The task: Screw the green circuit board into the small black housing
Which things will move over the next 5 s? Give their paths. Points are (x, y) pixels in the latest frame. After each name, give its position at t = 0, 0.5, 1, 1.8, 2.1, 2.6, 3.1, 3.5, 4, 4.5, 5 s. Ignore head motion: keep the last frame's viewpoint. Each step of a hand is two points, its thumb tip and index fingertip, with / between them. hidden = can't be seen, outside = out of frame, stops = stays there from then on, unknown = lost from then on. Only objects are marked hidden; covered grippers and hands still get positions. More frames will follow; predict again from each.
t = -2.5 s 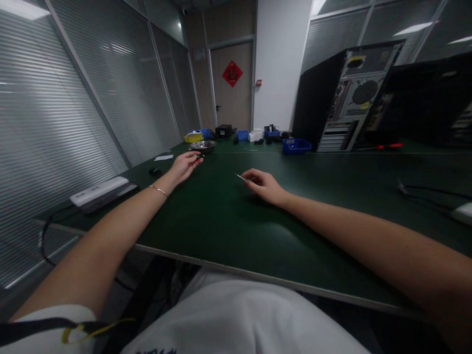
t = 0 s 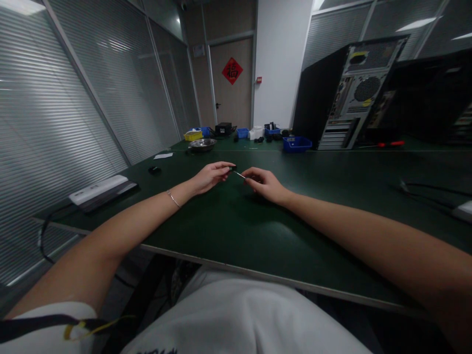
small black housing: (232, 168) (233, 173) (234, 176) (162, 145) (140, 145) (181, 150) (235, 178) (234, 176) (236, 177) (233, 180) (233, 181)
left hand: (229, 171)/(234, 166) (234, 173)/(239, 172) (233, 173)/(240, 174) (159, 139)/(163, 139) (137, 139)/(139, 139) (181, 144)/(185, 145) (233, 178)/(238, 175) (232, 176)/(238, 173) (233, 178)/(239, 174) (230, 181)/(237, 178) (230, 181)/(238, 179)

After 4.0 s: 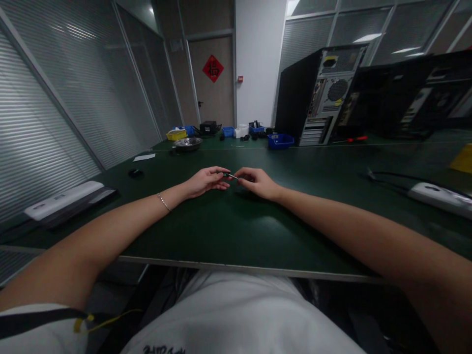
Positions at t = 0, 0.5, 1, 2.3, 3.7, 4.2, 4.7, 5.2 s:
small black housing: (226, 175) (224, 178) (224, 179) (225, 173) (225, 176) (210, 163) (206, 163) (227, 175)
left hand: (224, 176)/(229, 172) (222, 179)/(228, 176) (222, 179)/(229, 177) (223, 175)/(228, 172) (224, 176)/(231, 173) (207, 160)/(214, 160) (202, 161)/(208, 159) (223, 175)/(229, 173)

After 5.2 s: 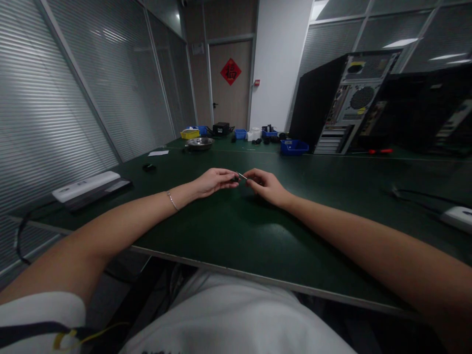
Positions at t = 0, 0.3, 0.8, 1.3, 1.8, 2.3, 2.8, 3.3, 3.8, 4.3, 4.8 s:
small black housing: (236, 177) (241, 186) (239, 183) (229, 168) (142, 141) (227, 171) (234, 180) (234, 179) (233, 179) (229, 176) (234, 177)
left hand: (233, 177)/(239, 175) (239, 184)/(246, 183) (239, 189)/(244, 181) (227, 167)/(231, 164) (146, 131)/(147, 130) (224, 169)/(227, 167) (231, 182)/(237, 177) (231, 182)/(236, 176) (230, 180)/(235, 175) (226, 174)/(229, 168) (233, 178)/(238, 173)

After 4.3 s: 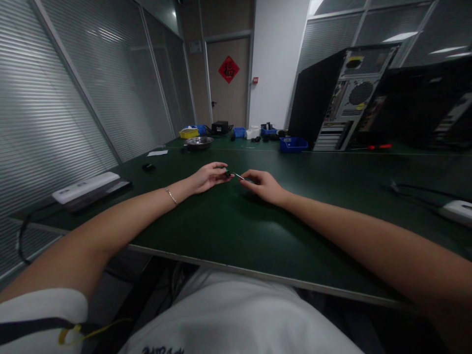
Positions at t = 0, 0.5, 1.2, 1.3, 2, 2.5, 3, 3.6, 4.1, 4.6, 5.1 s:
small screwdriver: (246, 180) (246, 179) (246, 181) (246, 181) (245, 182) (247, 178) (247, 177) (245, 182) (235, 181) (244, 170) (240, 172)
left hand: (226, 172)/(228, 167) (232, 177)/(237, 172) (233, 176)/(238, 172) (233, 176)/(237, 173) (231, 176)/(237, 174) (234, 184)/(242, 177) (234, 189)/(240, 182) (228, 172)/(232, 167) (226, 170)/(230, 167) (231, 174)/(233, 172) (233, 179)/(234, 176)
right hand: (241, 183)/(239, 181) (241, 183)/(239, 181) (240, 186)/(239, 183) (240, 186)/(239, 183) (239, 187)/(238, 185) (244, 180)/(240, 179) (242, 181)/(242, 180) (239, 187)/(237, 182) (232, 186)/(231, 182) (237, 178)/(236, 171) (234, 181)/(233, 176)

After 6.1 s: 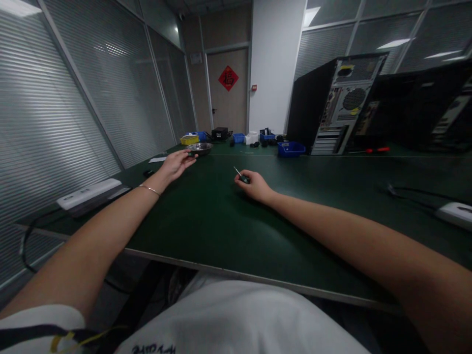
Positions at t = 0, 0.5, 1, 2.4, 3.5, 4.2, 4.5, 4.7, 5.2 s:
small black housing: (192, 154) (138, 155) (129, 154) (221, 172) (224, 179) (227, 182) (226, 179) (227, 179) (224, 175)
left hand: (190, 149)/(193, 150) (141, 140)/(143, 139) (130, 137)/(132, 136) (225, 177)/(228, 170) (227, 183)/(232, 177) (227, 184)/(231, 178) (227, 182)/(232, 176) (227, 183)/(232, 176) (225, 179)/(227, 171)

